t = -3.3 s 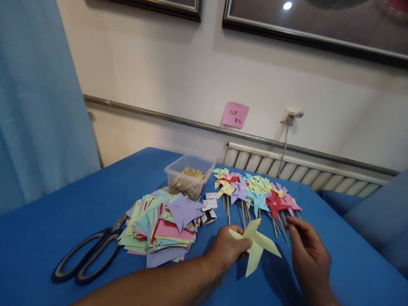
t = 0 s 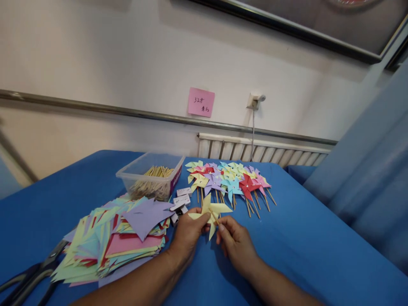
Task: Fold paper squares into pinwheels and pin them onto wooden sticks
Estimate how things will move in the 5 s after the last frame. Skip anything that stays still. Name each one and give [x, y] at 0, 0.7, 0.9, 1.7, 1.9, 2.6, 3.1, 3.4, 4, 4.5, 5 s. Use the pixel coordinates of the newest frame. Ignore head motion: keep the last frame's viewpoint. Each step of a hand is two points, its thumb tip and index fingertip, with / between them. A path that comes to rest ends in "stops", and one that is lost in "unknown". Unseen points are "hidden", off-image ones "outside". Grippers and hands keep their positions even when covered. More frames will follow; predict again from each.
right hand: [218, 224]/[215, 229] [219, 226]/[217, 230] [218, 226]/[218, 232] [219, 225]/[219, 233] [220, 224]/[221, 232] [221, 227]/[224, 236] [221, 228]/[223, 236] [223, 227]/[219, 227] [229, 230]/[216, 217] [230, 233]/[216, 216] [231, 233]/[216, 216]

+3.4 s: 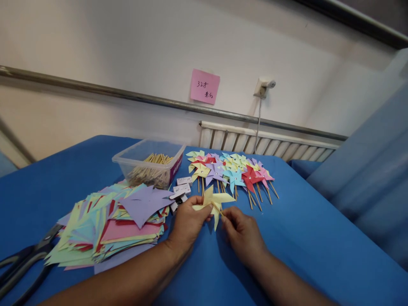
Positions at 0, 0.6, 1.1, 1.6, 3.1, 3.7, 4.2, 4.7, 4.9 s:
left hand: [215, 204]/[211, 204] [217, 205]/[211, 203] [216, 205]/[211, 203] [217, 205]/[211, 202] [207, 192]/[212, 197] [214, 203]/[212, 205] [215, 203]/[211, 207] [208, 196]/[212, 203] [208, 196]/[211, 202]
right hand: [223, 218]/[219, 218] [229, 222]/[216, 208] [230, 224]/[216, 207] [231, 225]/[216, 207] [232, 220]/[217, 204] stops

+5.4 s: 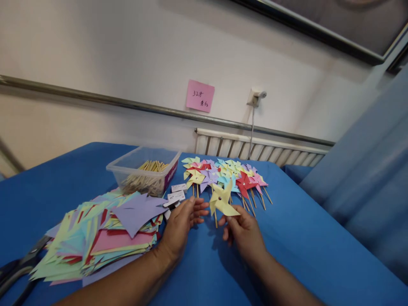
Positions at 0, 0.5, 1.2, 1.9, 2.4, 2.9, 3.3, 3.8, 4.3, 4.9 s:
yellow paper pinwheel: [221, 200] [210, 207] [211, 206] [200, 197] [240, 170] [262, 179] [258, 178] [270, 181] stops
wooden stick: [228, 223] [226, 246] [228, 247] [211, 227] [248, 194] [270, 198] [265, 200] [279, 196] [273, 195] [273, 197]
right hand: [225, 213]/[221, 213] [215, 220]/[214, 223] [212, 220]/[210, 224] [206, 231]/[211, 235] [245, 198]/[246, 207] [265, 199]/[266, 207] [263, 199]/[264, 206] [274, 199]/[273, 205] [270, 197]/[270, 202] [274, 200]/[273, 205]

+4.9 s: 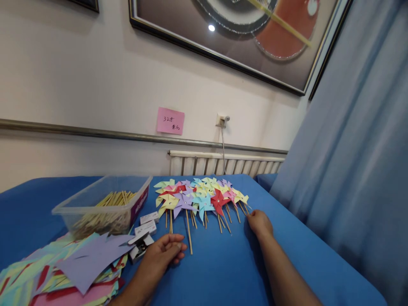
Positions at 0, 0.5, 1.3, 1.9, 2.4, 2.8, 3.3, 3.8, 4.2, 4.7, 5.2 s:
wooden stick: [247, 212] [248, 212] [249, 218] [251, 224] stops
purple paper square: [92, 258] [92, 258] [92, 258] [92, 258] [92, 258] [111, 263] [81, 249] [164, 273] [173, 252] [183, 240] [169, 254]
left hand: [185, 242]/[183, 240] [185, 241]/[184, 240] [187, 258]/[189, 252] [188, 281]/[193, 281] [184, 277]/[187, 283] [120, 275]/[122, 257] [79, 251]/[79, 250] [140, 300]/[153, 296] [140, 277]/[143, 252] [163, 279]/[155, 242] [167, 302]/[168, 254]
right hand: [249, 215]/[250, 220] [251, 216]/[250, 219] [239, 219]/[232, 218] [195, 266]/[186, 275] [173, 277]/[158, 275] [170, 279]/[154, 283] [164, 283]/[153, 289] [175, 254]/[154, 266] [179, 247]/[173, 240] [193, 230]/[182, 238] [186, 240]/[173, 247]

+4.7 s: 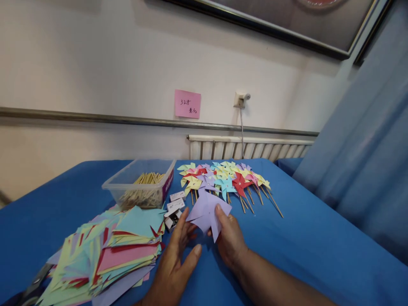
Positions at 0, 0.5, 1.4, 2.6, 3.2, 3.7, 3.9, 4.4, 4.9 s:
purple paper square: [209, 213] [199, 225] [189, 221] [189, 227] [189, 230] [192, 236] [190, 236] [189, 224] [189, 225]
left hand: [197, 243]/[184, 213] [202, 262]/[198, 224] [180, 244]/[184, 219] [181, 239]/[186, 221] [179, 237]/[185, 222] [185, 237]/[189, 227] [185, 236]/[189, 227] [177, 232]/[185, 218] [180, 233]/[187, 219]
right hand: [218, 206]/[208, 212] [213, 214]/[201, 218] [205, 238]/[197, 221] unknown

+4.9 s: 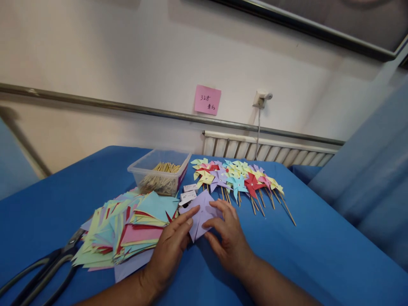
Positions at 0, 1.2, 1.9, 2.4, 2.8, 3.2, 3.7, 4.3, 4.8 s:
purple paper square: [201, 214] [198, 214] [197, 213] [198, 215] [200, 216] [199, 217] [199, 219] [200, 220] [204, 230]
left hand: [194, 219]/[200, 207] [200, 225]/[183, 199] [201, 226]/[184, 198] [200, 221]/[189, 199] [203, 222]/[204, 211] [206, 225]/[204, 213] [206, 224]/[203, 213] [205, 224]/[202, 213] [207, 230]/[206, 219]
right hand: [210, 233]/[203, 227] [211, 228]/[210, 231] [211, 229]/[209, 232] [209, 232]/[206, 233] [209, 229]/[208, 234] [209, 230]/[208, 235] [208, 230]/[208, 236] [207, 231]/[208, 235] [206, 232]/[207, 221]

